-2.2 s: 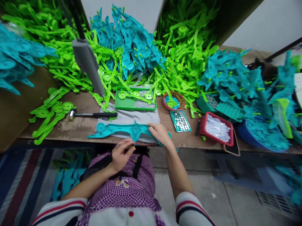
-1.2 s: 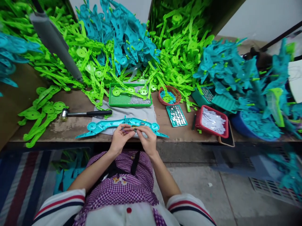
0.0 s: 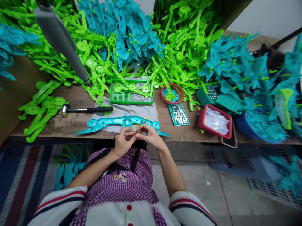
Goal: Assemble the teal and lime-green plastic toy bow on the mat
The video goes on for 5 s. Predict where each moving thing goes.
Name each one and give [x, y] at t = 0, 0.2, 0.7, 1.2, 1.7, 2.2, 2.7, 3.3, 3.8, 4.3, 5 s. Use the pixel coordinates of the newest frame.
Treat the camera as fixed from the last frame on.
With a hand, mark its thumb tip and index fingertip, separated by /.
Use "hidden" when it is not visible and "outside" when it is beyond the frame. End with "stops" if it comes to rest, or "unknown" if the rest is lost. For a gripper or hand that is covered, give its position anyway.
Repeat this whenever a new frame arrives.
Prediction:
thin magenta bowstring: [134, 131] [135, 134] [125, 134] [115, 134] [123, 134] [145, 142] [132, 141] [124, 146] [129, 135] [136, 141] [134, 140]
left hand: [137, 135]/[132, 129] [131, 143]/[128, 131] [119, 144]/[127, 142] [113, 137]/[111, 135] [121, 139]/[121, 133] [90, 122]/[82, 122] [72, 114]/[66, 113] [123, 147]/[123, 141] [119, 130]/[118, 123] [121, 123]/[118, 121] [123, 123]/[125, 123]
right hand: [135, 134]/[136, 132] [143, 130]/[142, 131] [102, 141]/[102, 134] [116, 136]/[116, 138] [125, 133]/[124, 138] [208, 147]/[201, 151] [196, 153]/[196, 159] [125, 149]/[120, 147] [139, 119]/[138, 122] [140, 123]/[139, 126] [138, 124]/[139, 128]

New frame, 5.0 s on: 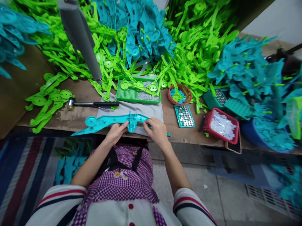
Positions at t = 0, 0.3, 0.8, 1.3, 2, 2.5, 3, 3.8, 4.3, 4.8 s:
thin magenta bowstring: [139, 138] [139, 138] [136, 135] [136, 133] [136, 132] [130, 122] [129, 121] [126, 121] [124, 120] [97, 119]
left hand: [129, 121]/[131, 121] [130, 121]/[133, 121] [131, 123]/[133, 121] [132, 126]/[133, 122] [132, 125]/[134, 122] [125, 123]/[127, 121] [120, 120]/[121, 121] [117, 118]/[118, 119] [116, 115]/[116, 116] [65, 119]/[64, 118]
right hand: [145, 122]/[144, 127] [140, 123]/[140, 127] [139, 123]/[139, 128] [139, 124]/[139, 126] [136, 125]/[134, 125] [135, 122]/[134, 125] [135, 117]/[134, 115] [136, 124]/[133, 124] [136, 125]/[132, 123] [139, 131]/[137, 125]

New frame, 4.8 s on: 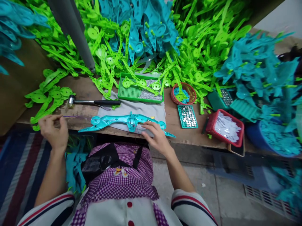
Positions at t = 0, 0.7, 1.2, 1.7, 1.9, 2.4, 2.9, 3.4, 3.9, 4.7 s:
teal plastic bow body: [132, 122] [130, 122] [129, 122] [129, 122] [129, 122] [131, 122] [131, 121] [132, 120] [130, 119] [122, 122]
thin magenta bowstring: [97, 119] [107, 126] [104, 119] [123, 123] [123, 122] [91, 113] [168, 113] [168, 113] [168, 113] hidden
lime-green plastic bow limb: hidden hidden hidden hidden hidden hidden hidden [104, 89] [94, 87] [84, 95]
left hand: [64, 118]/[64, 117] [65, 130]/[63, 133] [57, 115]/[60, 111] [67, 110]/[68, 108] [67, 110]/[69, 108] [72, 107]/[75, 105] [99, 91]/[103, 87] [98, 93]/[97, 89] [88, 86]/[87, 81] [91, 126]/[89, 117]
right hand: [140, 132]/[139, 125] [137, 124]/[138, 126] [133, 136]/[136, 134] [164, 133]/[165, 134] [165, 112]/[165, 113] [128, 125]/[127, 118] [129, 124]/[128, 118] [129, 124]/[128, 118] [106, 110]/[103, 106] [94, 114]/[92, 111]

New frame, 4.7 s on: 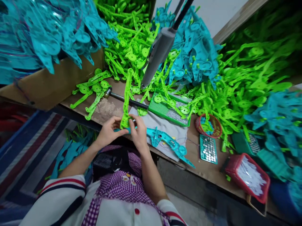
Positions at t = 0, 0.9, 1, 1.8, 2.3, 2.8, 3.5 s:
lime-green plastic bow limb: [127, 100] [123, 114] [122, 115] [119, 119] [118, 119] [118, 118] [117, 117]
left hand: [126, 130]/[124, 121] [118, 139]/[120, 134] [114, 132]/[116, 127] [115, 139]/[119, 138] [116, 138]/[117, 137] [114, 131]/[116, 132] [116, 122]/[118, 120]
right hand: [130, 120]/[127, 115] [127, 122]/[126, 121] [128, 125]/[125, 125] [126, 126]/[126, 125] [120, 139]/[117, 135] [134, 122]/[129, 117] [115, 122]/[120, 125]

